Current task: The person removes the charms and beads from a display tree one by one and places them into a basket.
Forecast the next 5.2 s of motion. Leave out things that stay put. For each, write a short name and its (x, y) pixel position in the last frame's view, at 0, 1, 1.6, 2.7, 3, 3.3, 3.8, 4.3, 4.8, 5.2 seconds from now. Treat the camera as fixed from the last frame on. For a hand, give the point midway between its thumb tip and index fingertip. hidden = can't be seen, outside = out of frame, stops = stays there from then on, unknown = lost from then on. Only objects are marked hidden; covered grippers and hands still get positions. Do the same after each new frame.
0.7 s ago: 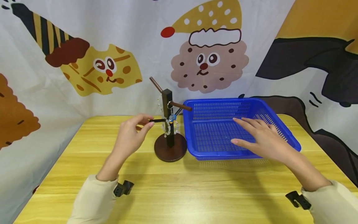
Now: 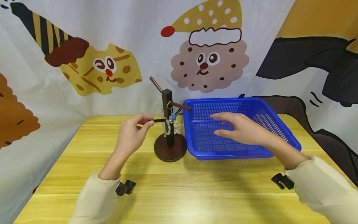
blue charm keychain: (172, 115) (172, 115) (172, 115) (178, 117) (183, 117) (190, 118) (201, 120) (211, 123) (214, 136) (212, 145)
right hand: (213, 125) (180, 118) (173, 119) (184, 122) (190, 122) (197, 123) (207, 124) (218, 126) (221, 138) (219, 147)

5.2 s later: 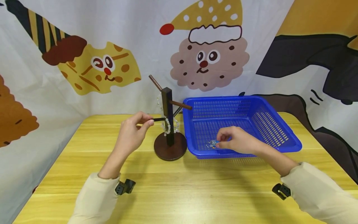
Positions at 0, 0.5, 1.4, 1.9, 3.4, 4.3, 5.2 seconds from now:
blue charm keychain: (212, 144) hidden hidden hidden hidden (199, 149) (199, 149)
left hand: (154, 121) (154, 121) (153, 120) (154, 120) (152, 119) (148, 105) (156, 116)
right hand: (219, 146) (218, 146) (213, 132) (202, 121) (189, 109) (191, 118) unknown

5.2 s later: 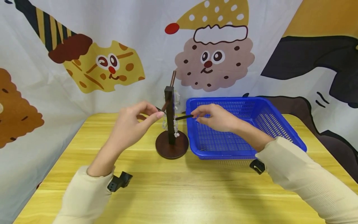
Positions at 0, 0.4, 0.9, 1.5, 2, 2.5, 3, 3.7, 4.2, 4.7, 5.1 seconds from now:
left hand: (160, 115) (161, 116) (154, 112) (142, 101) (144, 94) stops

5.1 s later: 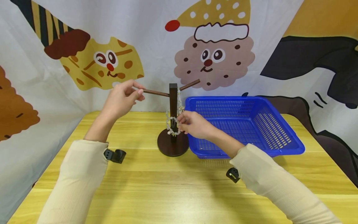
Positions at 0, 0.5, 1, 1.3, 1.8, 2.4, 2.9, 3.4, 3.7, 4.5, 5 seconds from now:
pale bead bracelet: (174, 126) (175, 127) (175, 130) (175, 132) (181, 137) (197, 133) (213, 128) (223, 134) (225, 139) (212, 148) (212, 148)
right hand: (179, 124) (178, 126) (178, 129) (179, 130) (181, 130) (197, 124) (213, 121) (225, 128) (227, 133) (226, 133) (222, 128)

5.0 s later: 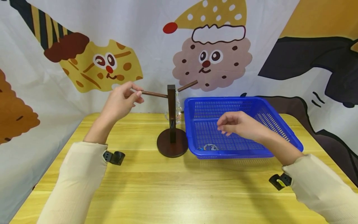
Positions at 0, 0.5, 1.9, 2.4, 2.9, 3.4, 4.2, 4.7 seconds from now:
left hand: (142, 92) (142, 92) (142, 92) (144, 91) (164, 115) (173, 128) (173, 129) (166, 128)
right hand: (220, 128) (210, 120) (195, 85) (195, 83) (195, 85) (195, 86) (197, 87) (197, 90)

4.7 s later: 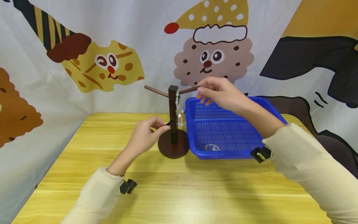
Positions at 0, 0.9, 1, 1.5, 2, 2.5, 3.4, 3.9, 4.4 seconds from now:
left hand: (167, 128) (163, 126) (162, 126) (157, 123) (154, 117) (155, 111) stops
right hand: (198, 90) (197, 94) (197, 94) (191, 98) (180, 103) (174, 104) (177, 102) (182, 101) (181, 105)

